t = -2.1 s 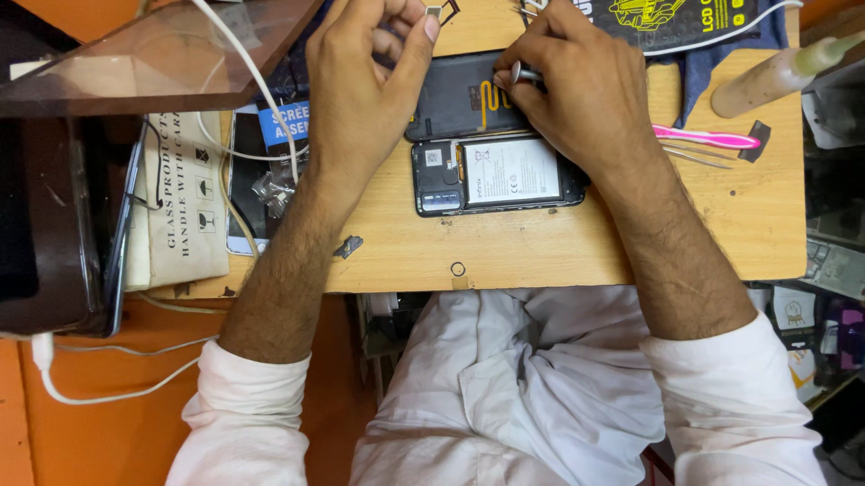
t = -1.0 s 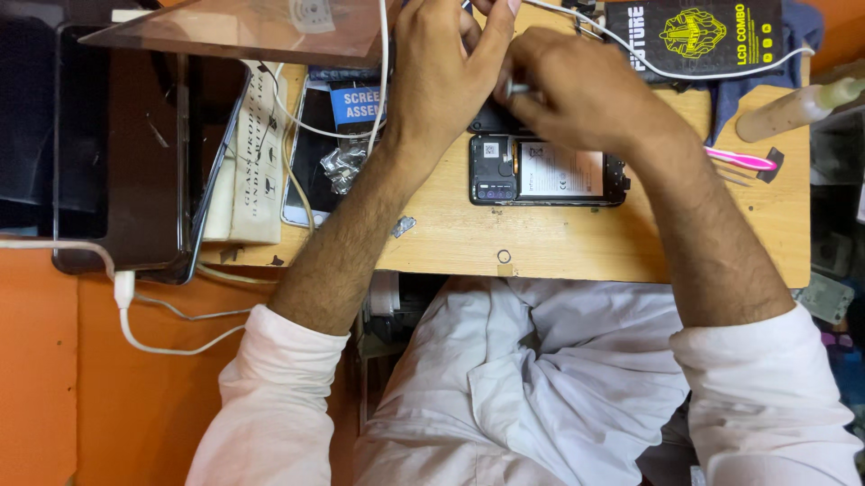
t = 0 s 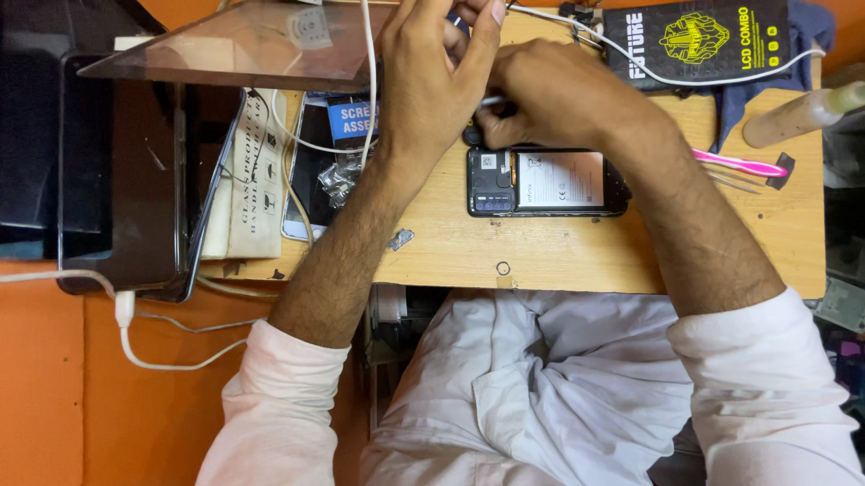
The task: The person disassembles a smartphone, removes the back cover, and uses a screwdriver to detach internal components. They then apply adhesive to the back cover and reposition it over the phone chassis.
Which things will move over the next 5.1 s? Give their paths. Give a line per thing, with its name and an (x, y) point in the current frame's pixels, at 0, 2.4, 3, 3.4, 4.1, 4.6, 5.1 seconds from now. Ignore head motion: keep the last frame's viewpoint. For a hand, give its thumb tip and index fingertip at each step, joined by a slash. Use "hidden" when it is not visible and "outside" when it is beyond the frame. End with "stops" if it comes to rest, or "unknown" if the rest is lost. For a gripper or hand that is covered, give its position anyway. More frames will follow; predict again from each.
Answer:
dark phone back cover with orange flex cable: (520, 115) (488, 77) (482, 171) (548, 214) (569, 210) (574, 219) (579, 226)
small silver screwdriver: (493, 100) hidden hidden hidden (606, 86) stops
left hand: (497, 8)/(484, 3) (484, 53)/(484, 34) (472, 207)/(464, 193) (568, 290)/(563, 270) (566, 245)/(571, 168) (577, 233)/(550, 166) (580, 239)/(548, 170)

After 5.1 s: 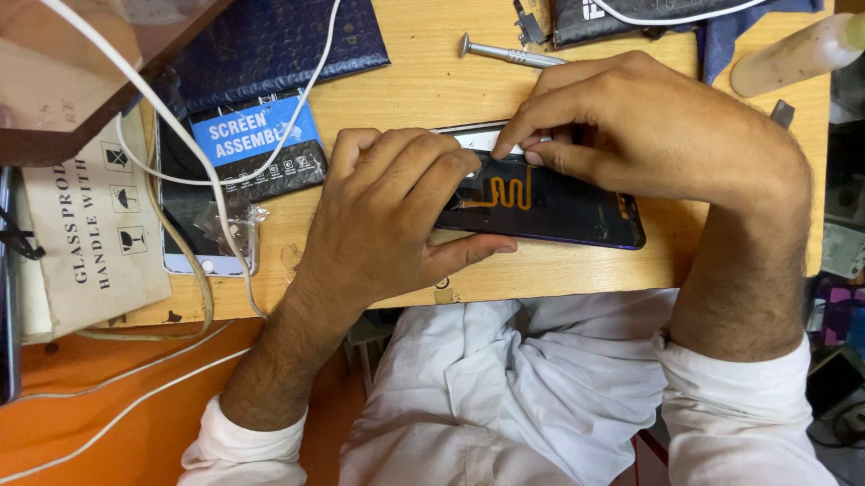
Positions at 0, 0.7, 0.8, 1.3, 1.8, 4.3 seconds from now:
dark phone back cover with orange flex cable: (541, 203) (541, 205) (541, 205) (539, 207) (532, 208) (584, 221)
left hand: (512, 255)/(466, 168) (513, 260)/(467, 170) (514, 261)/(468, 171) (513, 261)/(468, 175) (504, 264)/(474, 175) (463, 311)/(461, 319)
right hand: (533, 161)/(508, 144) (536, 163)/(512, 152) (537, 165)/(514, 156) (543, 166)/(522, 161) (548, 136)/(537, 112) outside

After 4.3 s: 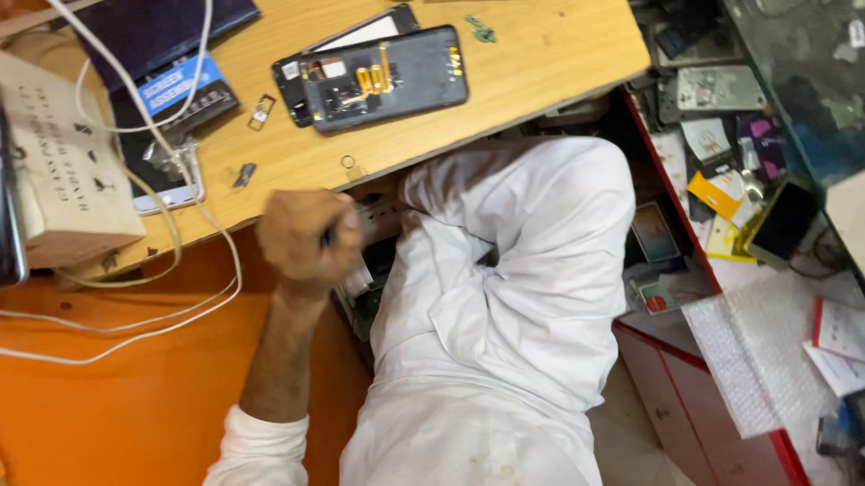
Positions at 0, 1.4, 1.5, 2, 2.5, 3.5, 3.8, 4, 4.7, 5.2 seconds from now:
dark phone back cover with orange flex cable: (384, 80) (384, 80) (384, 80) (384, 80) (368, 117) (367, 112) stops
yellow and purple glue tube: hidden (657, 246) (654, 250) (663, 245) outside (392, 5) (392, 24) (391, 30) (385, 34) (388, 36)
small blue glue cap: hidden (391, 125) outside outside outside outside outside outside hidden hidden
left hand: (346, 210)/(337, 209) (421, 115)/(400, 137) outside (360, 38)/outside (362, 167)/(319, 98) (357, 164)/(324, 93) (355, 161)/(322, 90) stops
right hand: (831, 189)/outside (689, 240)/(640, 239) (685, 236)/(638, 237) (696, 230)/(646, 228) outside/(453, 18) (372, 2)/(376, 34) (368, 23)/(374, 42) (365, 31)/(374, 47) (367, 35)/(373, 47) (371, 37)/(379, 48)

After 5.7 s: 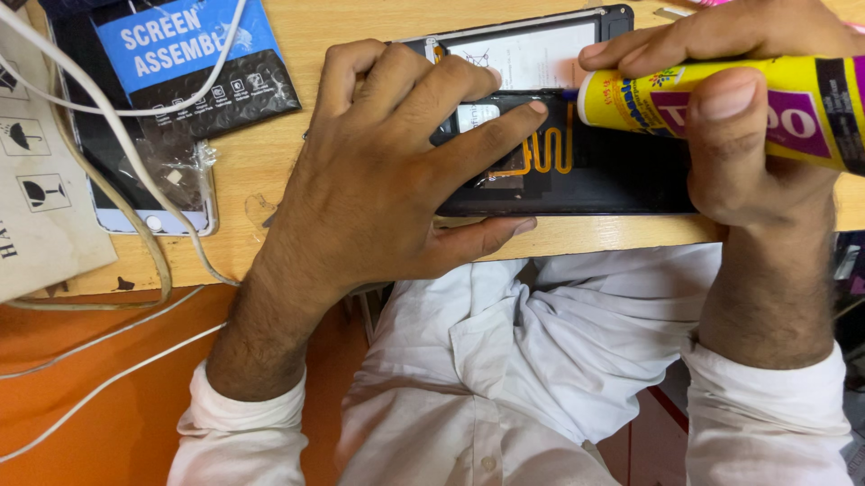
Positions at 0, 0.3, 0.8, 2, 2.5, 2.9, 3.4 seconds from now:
dark phone back cover with orange flex cable: (565, 155) (565, 154) (565, 154) (549, 126) stops
yellow and purple glue tube: (727, 105) (727, 104) (724, 105) (814, 24) (756, 12) (744, 18) (734, 25)
left hand: (524, 221)/(529, 111) (528, 222)/(534, 111) (525, 222)/(535, 109) (523, 155)/(529, 81) (553, 102)/(526, 85) (543, 91)/(516, 92) (521, 99)/(517, 83)
right hand: (706, 106)/(668, 89) (700, 107)/(664, 90) (693, 111)/(665, 93) outside/(822, 3) outside outside/(800, 3) (826, 6)/(800, 10)

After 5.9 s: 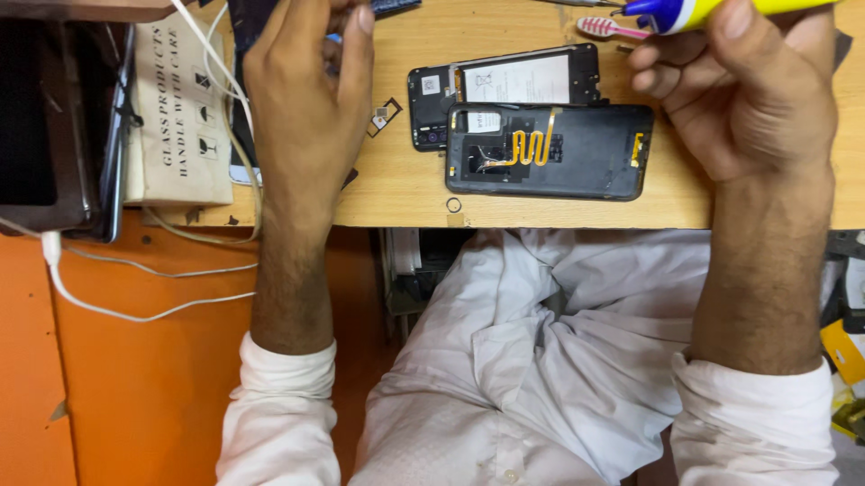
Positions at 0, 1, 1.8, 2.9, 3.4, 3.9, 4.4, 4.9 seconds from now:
yellow and purple glue tube: (723, 8) outside outside outside outside outside outside outside
small blue glue cap: hidden hidden outside outside outside (771, 5) outside outside
left hand: (358, 20)/(351, 7) (733, 10)/outside (803, 10)/outside (777, 17)/outside (789, 11)/outside (784, 25)/outside (773, 16)/outside (775, 10)/outside
right hand: (734, 22)/(700, 20) outside outside outside outside outside outside/(851, 3) outside

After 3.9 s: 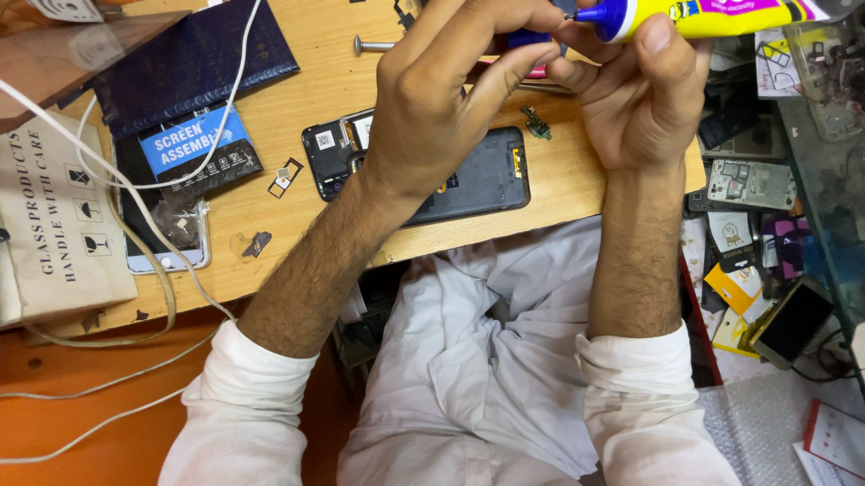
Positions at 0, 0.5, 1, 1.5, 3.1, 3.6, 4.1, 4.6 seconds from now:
dark phone back cover with orange flex cable: (457, 175) (457, 175) (457, 175) (457, 175) (457, 175) (457, 175) (457, 175) (438, 183)
yellow and purple glue tube: (696, 14) (703, 14) (695, 18) (677, 19) (661, 31) hidden hidden hidden
small blue glue cap: (528, 38) (533, 26) (526, 27) (535, 39) (504, 41) hidden hidden hidden
left hand: (546, 50)/(539, 18) (540, 43)/outside (539, 39)/outside (550, 58)/(532, 14) (503, 29)/(491, 48) unknown
right hand: (660, 28)/outside (672, 32)/(610, 19) (664, 33)/outside (695, 18)/(627, 13) (591, 48)/(601, 5) outside/(567, 28) (446, 105)/(453, 93) (409, 149)/(409, 136)

